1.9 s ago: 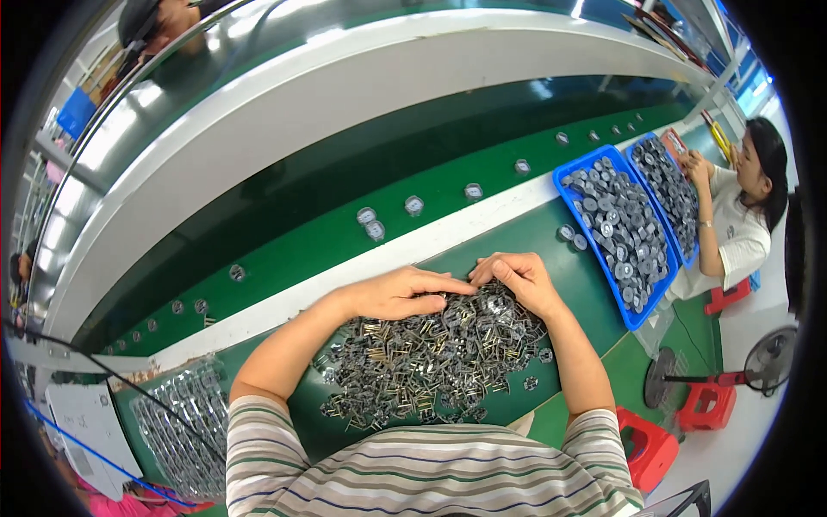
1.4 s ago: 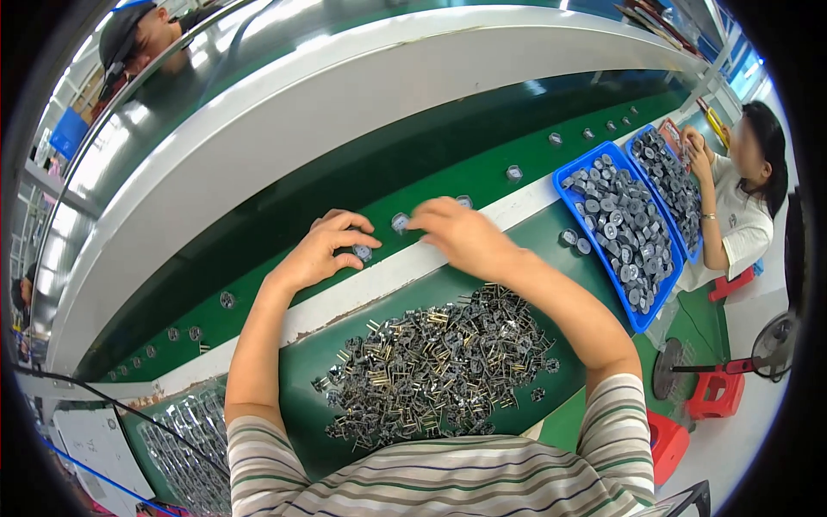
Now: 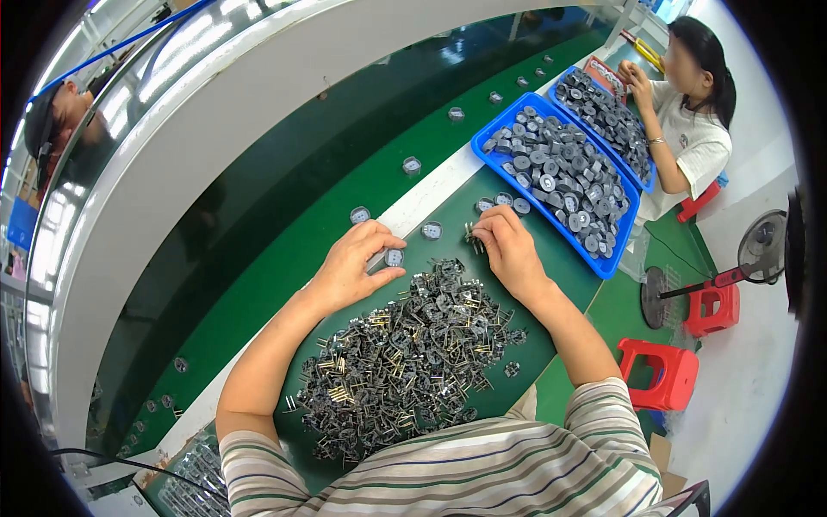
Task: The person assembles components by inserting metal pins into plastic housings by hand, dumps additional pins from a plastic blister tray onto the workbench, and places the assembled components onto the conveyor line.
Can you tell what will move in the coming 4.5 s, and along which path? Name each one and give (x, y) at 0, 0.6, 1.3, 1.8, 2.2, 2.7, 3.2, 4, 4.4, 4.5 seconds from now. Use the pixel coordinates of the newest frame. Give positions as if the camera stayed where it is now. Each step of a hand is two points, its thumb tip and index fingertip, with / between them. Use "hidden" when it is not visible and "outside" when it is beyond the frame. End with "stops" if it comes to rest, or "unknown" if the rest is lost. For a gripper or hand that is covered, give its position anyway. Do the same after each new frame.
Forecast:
round grey plastic housing: (394, 258) (399, 265) (394, 261) (393, 259) (388, 261) (330, 226) (256, 263) stops
round grey plastic housing: (360, 216) (360, 216) (360, 216) (360, 216) (360, 216) (325, 244) (301, 264) (368, 278) (374, 281) (375, 279)
black insert with metal pins: (474, 238) (482, 248) (406, 248) (407, 250) (402, 253) (347, 219) hidden hidden hidden hidden
black insert with metal pins: hidden hidden hidden hidden hidden (422, 272) (419, 245) (407, 272) (412, 257) (418, 234)
left hand: (399, 273)/(402, 247) (398, 278)/(399, 254) (408, 273)/(400, 247) (415, 266)/(400, 234) (411, 268)/(394, 247) (353, 236)/(339, 220) (308, 259)/(300, 238) (402, 284)/(398, 259) (402, 287)/(396, 275) (401, 290)/(397, 280)
right hand: (472, 240)/(477, 233) (490, 247)/(493, 238) (414, 245)/(418, 239) (417, 245)/(418, 239) (409, 248)/(411, 242) (435, 271)/(429, 262) (426, 253)/(431, 252) (417, 266)/(429, 262) (420, 248)/(426, 246) (422, 234)/(431, 232)

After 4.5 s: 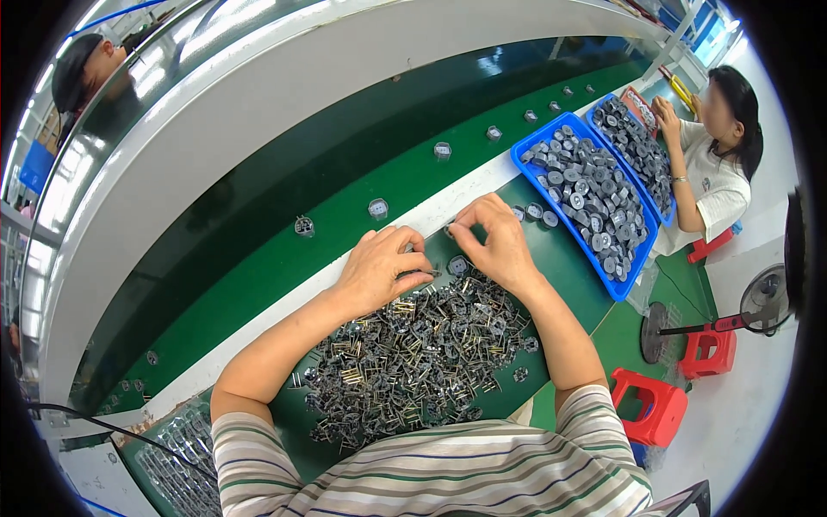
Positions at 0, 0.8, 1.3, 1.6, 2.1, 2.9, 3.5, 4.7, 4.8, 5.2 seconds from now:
round grey plastic housing: (413, 264) (414, 258) (411, 259) (410, 260) (336, 208) (291, 237) (253, 264) stops
round grey plastic housing: (377, 208) (377, 208) (377, 208) (377, 208) (377, 208) (337, 238) (320, 242) (426, 259) (425, 260) (392, 223)
black insert with metal pins: (450, 230) (421, 253) (419, 256) (420, 255) (336, 206) hidden hidden hidden hidden hidden
black insert with metal pins: hidden hidden hidden hidden hidden (463, 268) (462, 250) (427, 256) (426, 257) (389, 222)
left hand: (424, 282)/(423, 272) (426, 271)/(416, 246) (424, 271)/(417, 248) (426, 269)/(419, 249) (343, 219)/(333, 203) (330, 248)/(336, 230) (323, 249)/(318, 233) (433, 272)/(421, 247) (432, 272)/(420, 247) (392, 238)/(380, 219)
right hand: (454, 230)/(463, 230) (428, 254)/(433, 246) (430, 253)/(438, 247) (440, 251)/(439, 246) (474, 257)/(464, 253) (473, 266)/(474, 261) (474, 257)/(477, 245) (435, 253)/(441, 247) (435, 254)/(441, 248) (475, 250)/(476, 245)

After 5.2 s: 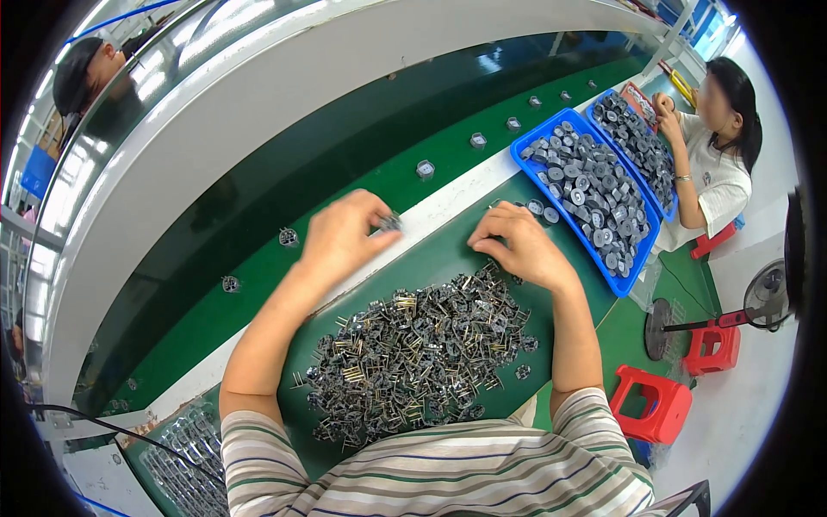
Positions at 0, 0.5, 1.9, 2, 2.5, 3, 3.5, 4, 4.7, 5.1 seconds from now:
round grey plastic housing: (389, 222) (328, 206) (293, 230) stops
round grey plastic housing: (397, 170) (397, 170) (427, 253) (426, 253) (401, 221) (337, 234) (275, 248) stops
round grey plastic housing: (425, 169) (425, 169) (425, 169) (425, 169) (425, 169) (425, 169) (434, 251) stops
black insert with metal pins: (389, 221) (330, 206) hidden hidden hidden hidden hidden hidden hidden hidden
black insert with metal pins: hidden (488, 258) (431, 251) (431, 251) (399, 221) hidden hidden hidden hidden hidden
black insert with metal pins: hidden hidden hidden hidden (481, 211) (497, 214) (471, 222) (469, 238) (474, 247) (430, 247)
left hand: (392, 237)/(380, 218) (345, 221)/(329, 189) (431, 269)/(425, 248) (430, 269)/(426, 247) (399, 233)/(395, 216) (374, 206)/(365, 177) (430, 265)/(433, 244) (429, 266)/(434, 242) (429, 264)/(425, 242) (432, 266)/(426, 242)
right hand: (475, 248)/(476, 243) (489, 263)/(485, 253) (439, 249)/(445, 243) (439, 249)/(444, 244) (472, 222)/(478, 212) (494, 223)/(498, 213) (482, 231)/(478, 228) (488, 228)/(478, 224) (475, 248)/(474, 241) (436, 248)/(442, 242)

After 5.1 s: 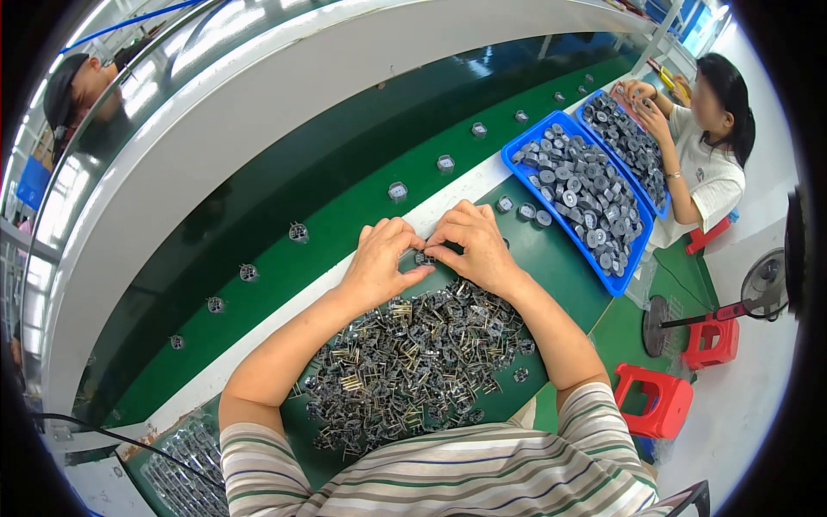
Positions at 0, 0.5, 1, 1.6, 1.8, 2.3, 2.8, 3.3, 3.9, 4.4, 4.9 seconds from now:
round grey plastic housing: hidden hidden hidden hidden hidden (499, 245) (432, 243) (423, 254) (431, 259) stops
round grey plastic housing: (423, 257) (394, 225) (365, 224) (326, 222) stops
round grey plastic housing: (397, 191) (397, 191) (387, 203) (427, 253) (427, 255) (404, 225) (360, 219) stops
black insert with metal pins: (425, 253) (394, 223) hidden hidden hidden hidden hidden hidden hidden hidden hidden
black insert with metal pins: hidden hidden (448, 276) (443, 250) (428, 253) (400, 224) hidden hidden hidden hidden hidden
black insert with metal pins: hidden hidden hidden hidden hidden hidden hidden (473, 256) (455, 244) (467, 247) (432, 257)
left hand: (427, 272)/(421, 248) (401, 241)/(392, 223) (384, 216)/(380, 192) (428, 266)/(422, 241) (431, 271)/(425, 246) (403, 240)/(395, 220) (421, 258)/(441, 228) (434, 270)/(440, 240) (431, 273)/(426, 251) unknown
right hand: (431, 254)/(436, 247) (458, 259)/(455, 252) (453, 270)/(454, 264) (450, 243)/(456, 236) (436, 250)/(440, 244) (497, 237)/(498, 218) (471, 253)/(466, 226) (476, 257)/(478, 250) (461, 250)/(461, 245) (466, 236)/(473, 232) (439, 253)/(445, 249)

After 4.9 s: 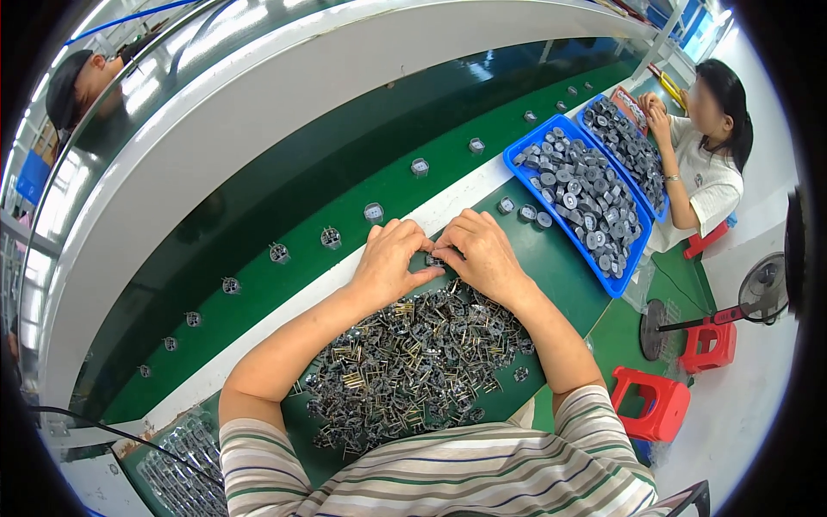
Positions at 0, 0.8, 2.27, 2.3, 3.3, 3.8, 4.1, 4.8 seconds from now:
round grey plastic housing: (433, 260) (324, 198) (278, 238) stops
round grey plastic housing: (373, 213) (373, 213) (429, 258) (428, 257) (330, 214) stops
round grey plastic housing: (419, 167) (419, 167) (419, 167) (419, 167) (437, 254) (439, 258) (439, 258) (390, 237)
round grey plastic housing: (505, 206) (505, 206) (505, 206) (505, 206) (505, 206) (505, 206) (505, 206) (416, 243)
black insert with metal pins: (433, 257) (324, 197) hidden hidden hidden hidden hidden hidden
black insert with metal pins: hidden (460, 254) (428, 256) (427, 256) hidden hidden hidden hidden
left hand: (438, 275)/(429, 251) (335, 207)/(322, 193) (432, 274)/(425, 251) (431, 272)/(424, 250) (425, 268)/(426, 247) (430, 274)/(430, 252) (431, 274)/(430, 252) (421, 252)/(425, 220)
right hand: (440, 253)/(447, 249) (467, 258)/(474, 256) (438, 253)/(442, 247) (440, 254)/(444, 246) (445, 252)/(451, 248) (443, 254)/(449, 248) (447, 255)/(451, 249) (472, 273)/(479, 265)

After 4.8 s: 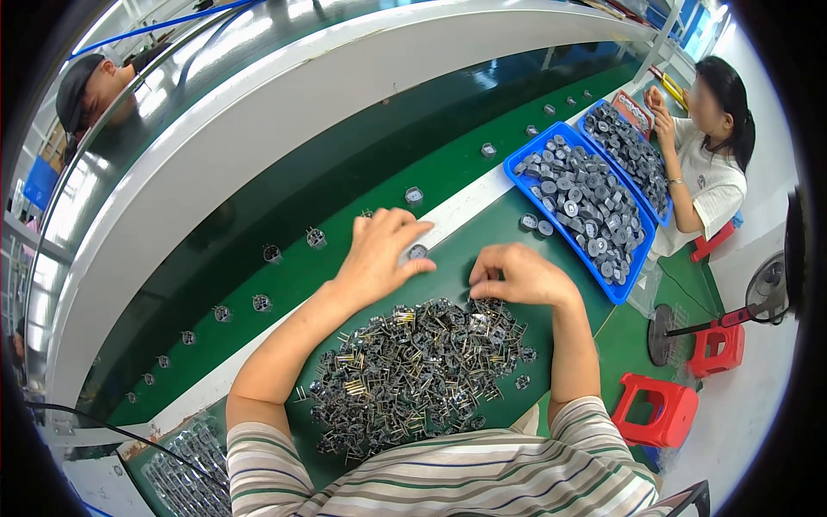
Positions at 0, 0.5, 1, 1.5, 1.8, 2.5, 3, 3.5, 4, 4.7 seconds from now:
round grey plastic housing: (391, 249) (350, 232) stops
round grey plastic housing: (413, 196) (413, 196) (413, 196) (413, 196) (413, 196) (413, 196) (413, 196) (413, 196) (413, 196) (433, 271)
round grey plastic housing: (417, 253) (427, 264) (430, 270) (433, 271) (433, 271) (433, 270) (432, 271) (416, 237) (335, 206) (320, 221)
black insert with metal pins: (470, 296) (469, 231) (465, 242) (457, 256) (458, 258) (456, 263) (433, 268) (415, 236) (335, 205) (320, 220)
black insert with metal pins: hidden hidden hidden hidden hidden hidden hidden hidden (443, 292) (450, 257)
left hand: (423, 262)/(426, 230) (429, 282)/(435, 255) (433, 285)/(431, 263) (434, 282)/(429, 264) (435, 283)/(430, 264) (436, 283)/(430, 264) (435, 283)/(427, 262) (417, 251)/(409, 234) (343, 217)/(331, 196) (435, 281)/(429, 255)
right hand: (472, 282)/(480, 274) (471, 237)/(474, 231) (470, 242)/(472, 232) (464, 258)/(467, 255) (473, 262)/(480, 255) (466, 255)/(470, 253) (443, 266)/(453, 264) (455, 282)/(452, 273) (453, 291)/(452, 286) (463, 254)/(467, 250)

